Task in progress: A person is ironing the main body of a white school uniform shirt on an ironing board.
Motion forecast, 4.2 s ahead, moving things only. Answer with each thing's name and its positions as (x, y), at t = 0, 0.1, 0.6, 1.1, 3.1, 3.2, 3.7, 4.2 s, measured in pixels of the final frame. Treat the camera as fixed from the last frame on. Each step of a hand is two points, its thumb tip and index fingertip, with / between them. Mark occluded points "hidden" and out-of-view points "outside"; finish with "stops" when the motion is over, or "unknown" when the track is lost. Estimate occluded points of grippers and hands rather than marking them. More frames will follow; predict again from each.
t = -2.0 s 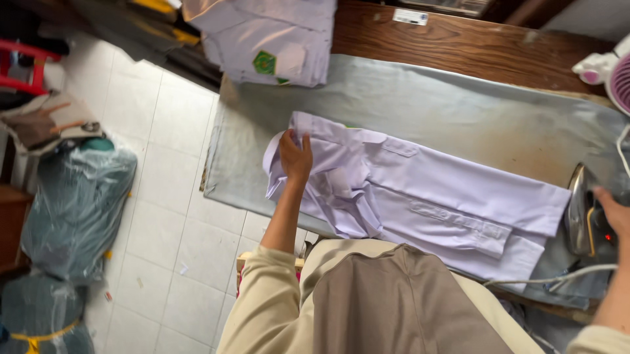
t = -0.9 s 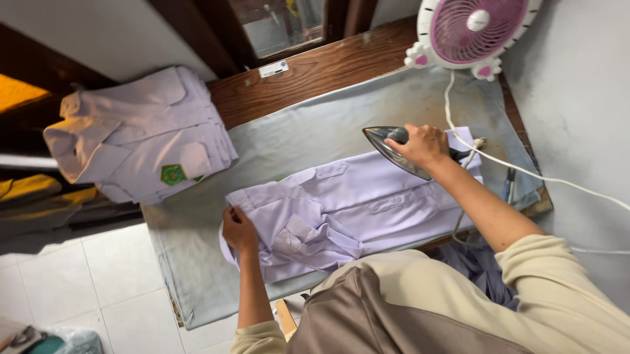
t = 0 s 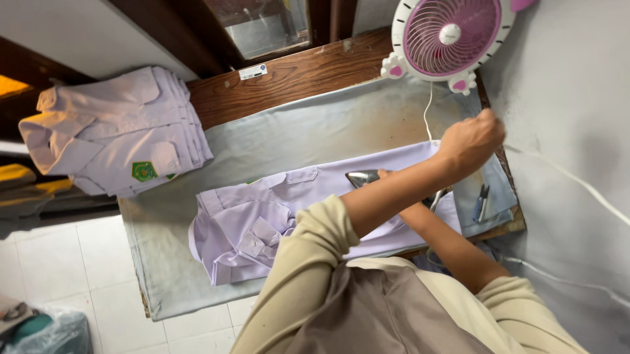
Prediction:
grey and chrome clothes iron: (389, 184) (375, 186) (334, 178) (263, 184) (255, 181) (250, 182) (249, 191) (266, 192)
white long-sleeved school uniform shirt: (320, 208) (320, 208) (320, 208) (326, 207) (324, 209) (324, 209) (333, 213) (333, 212)
white fan power cord: (497, 144) (524, 127) (516, 153) stops
left hand: (493, 140)/(498, 139) (527, 138)/(524, 130) (385, 201)/(389, 193) (251, 237)/(242, 236) (257, 195)/(253, 181) (255, 195)/(244, 180) (231, 223)/(227, 227) (231, 225)/(232, 230)
right hand: (371, 189)/(383, 185) (370, 198)/(381, 193) (314, 187)/(333, 178) (244, 205)/(259, 193) unknown

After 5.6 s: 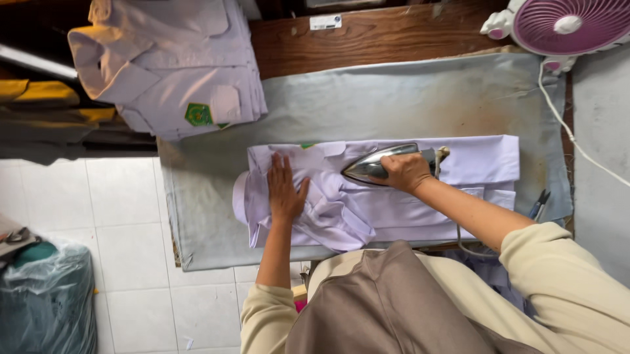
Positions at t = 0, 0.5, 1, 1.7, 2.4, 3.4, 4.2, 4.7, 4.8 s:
grey and chrome clothes iron: (392, 164) (451, 143) (478, 144) (520, 138) (542, 142) (537, 159) (541, 171) stops
left hand: (308, 183)/(286, 160) (298, 182)/(282, 163) (299, 181)/(285, 163) (300, 181)/(285, 163) (300, 180)/(290, 162) (278, 193)/(282, 182) (271, 185)/(285, 190) (276, 177)/(275, 180) (276, 175)/(274, 183)
right hand: (372, 182)/(392, 171) (429, 166)/(452, 151) (452, 163)/(476, 150) (485, 147)/(521, 142) (510, 141)/(543, 145) (522, 164)/(548, 167) (386, 230)/(400, 215) (543, 197)/(563, 177) (526, 191)/(543, 178)

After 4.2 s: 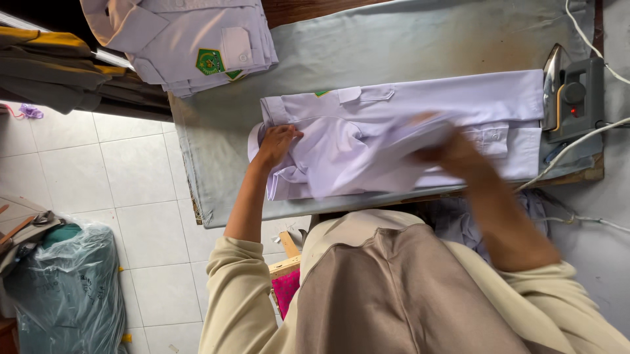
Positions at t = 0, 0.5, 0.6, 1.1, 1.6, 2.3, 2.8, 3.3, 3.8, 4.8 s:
grey and chrome clothes iron: (573, 94) (573, 94) (573, 94) (573, 94) (573, 94) (573, 94) (573, 94) (573, 94) (570, 90) (298, 142)
white long-sleeved school uniform shirt: (396, 140) (410, 139) (409, 139) (402, 139) (412, 140) (404, 139) (375, 137) (370, 136) (369, 138) (363, 140)
left hand: (292, 132)/(305, 140) (296, 126)/(294, 131) (296, 124)/(294, 134) (300, 128)/(298, 134) (363, 155)/(358, 127) (269, 135)/(258, 149) (231, 141)/(212, 152) (318, 147)/(302, 126) (332, 162)/(318, 141) (261, 139)/(257, 140)
right hand: (416, 159)/(429, 146) (590, 103)/(612, 80) (567, 108)/(585, 94) (504, 130)/(513, 127) (460, 131)/(481, 110) (484, 90)/(487, 74) (451, 77)/(455, 69) (492, 77)/(510, 67) (572, 68)/(597, 65) (293, 153)/(315, 144)

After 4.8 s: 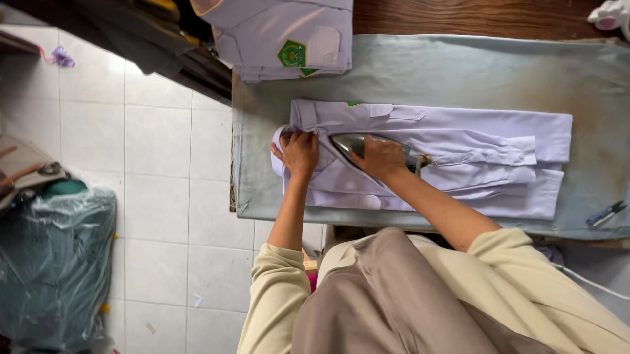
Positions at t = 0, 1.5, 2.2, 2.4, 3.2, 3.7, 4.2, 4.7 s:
grey and chrome clothes iron: (372, 152) (420, 158) (461, 174) (469, 158) (500, 168) (613, 167) (616, 143) (616, 143)
white long-sleeved school uniform shirt: (423, 162) (424, 160) (429, 167) (430, 160) (441, 157) (453, 161) (441, 155) (430, 160)
left hand: (319, 139)/(314, 139) (315, 142)/(309, 146) (389, 180)/(383, 152) (388, 182)/(382, 154) (424, 178)/(423, 151) (512, 186)/(524, 158) (527, 188)/(535, 160) (524, 188)/(532, 160)
right hand: (354, 160)/(375, 156) (419, 151)/(441, 156) (468, 154)/(487, 162) (474, 144)/(495, 152) (499, 167)/(513, 171) (622, 154)/outside (576, 149)/(608, 146) (546, 158)/(554, 153)

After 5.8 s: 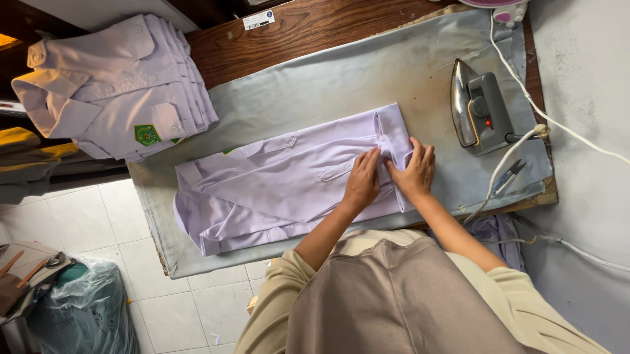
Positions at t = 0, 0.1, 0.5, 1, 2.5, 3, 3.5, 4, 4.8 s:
white long-sleeved school uniform shirt: (295, 184) (295, 184) (313, 181) (317, 181) (311, 181) (311, 182) (313, 180) (316, 179) (316, 184)
left hand: (378, 176)/(381, 153) (381, 177)/(384, 156) (383, 180)/(385, 160) (374, 164)/(366, 142) (226, 190)/(223, 190) (227, 238)/(226, 236) (219, 240)/(220, 236) (221, 239)/(220, 241) (285, 222)/(275, 193)
right hand: (388, 171)/(411, 144) (399, 164)/(412, 144) (434, 162)/(445, 150) (402, 171)/(422, 165) (378, 160)/(395, 161) (404, 177)/(418, 176) (400, 176)/(405, 176) (396, 181)/(402, 179) (422, 147)/(439, 142)

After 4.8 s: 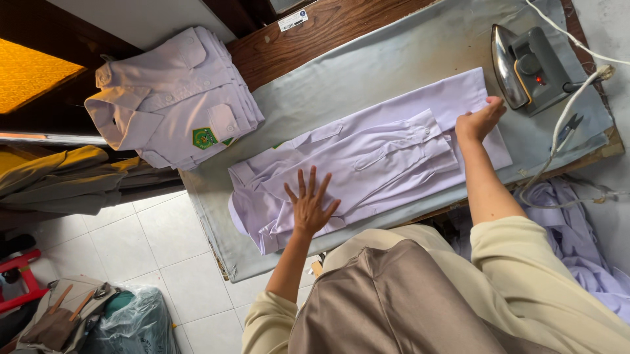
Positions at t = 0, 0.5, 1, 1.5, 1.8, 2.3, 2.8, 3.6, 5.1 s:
white long-sleeved school uniform shirt: (366, 164) (369, 159) (368, 158) (371, 156) (367, 161) (347, 170) (353, 167) (350, 168) (342, 171)
left hand: (341, 206)/(328, 177) (339, 200)/(328, 175) (347, 200)/(334, 173) (443, 157)/(441, 129) (441, 161)/(444, 135) (440, 162)/(440, 137) (433, 152)/(433, 127) (427, 146)/(420, 146) (428, 142)/(420, 138)
right hand: (469, 113)/(488, 103) (433, 121)/(442, 109) (428, 112)/(440, 110) (459, 119)/(475, 102) (468, 116)/(497, 110) (429, 137)/(431, 123) (436, 183)/(434, 150) (434, 121)/(438, 94) (422, 97)/(426, 80)

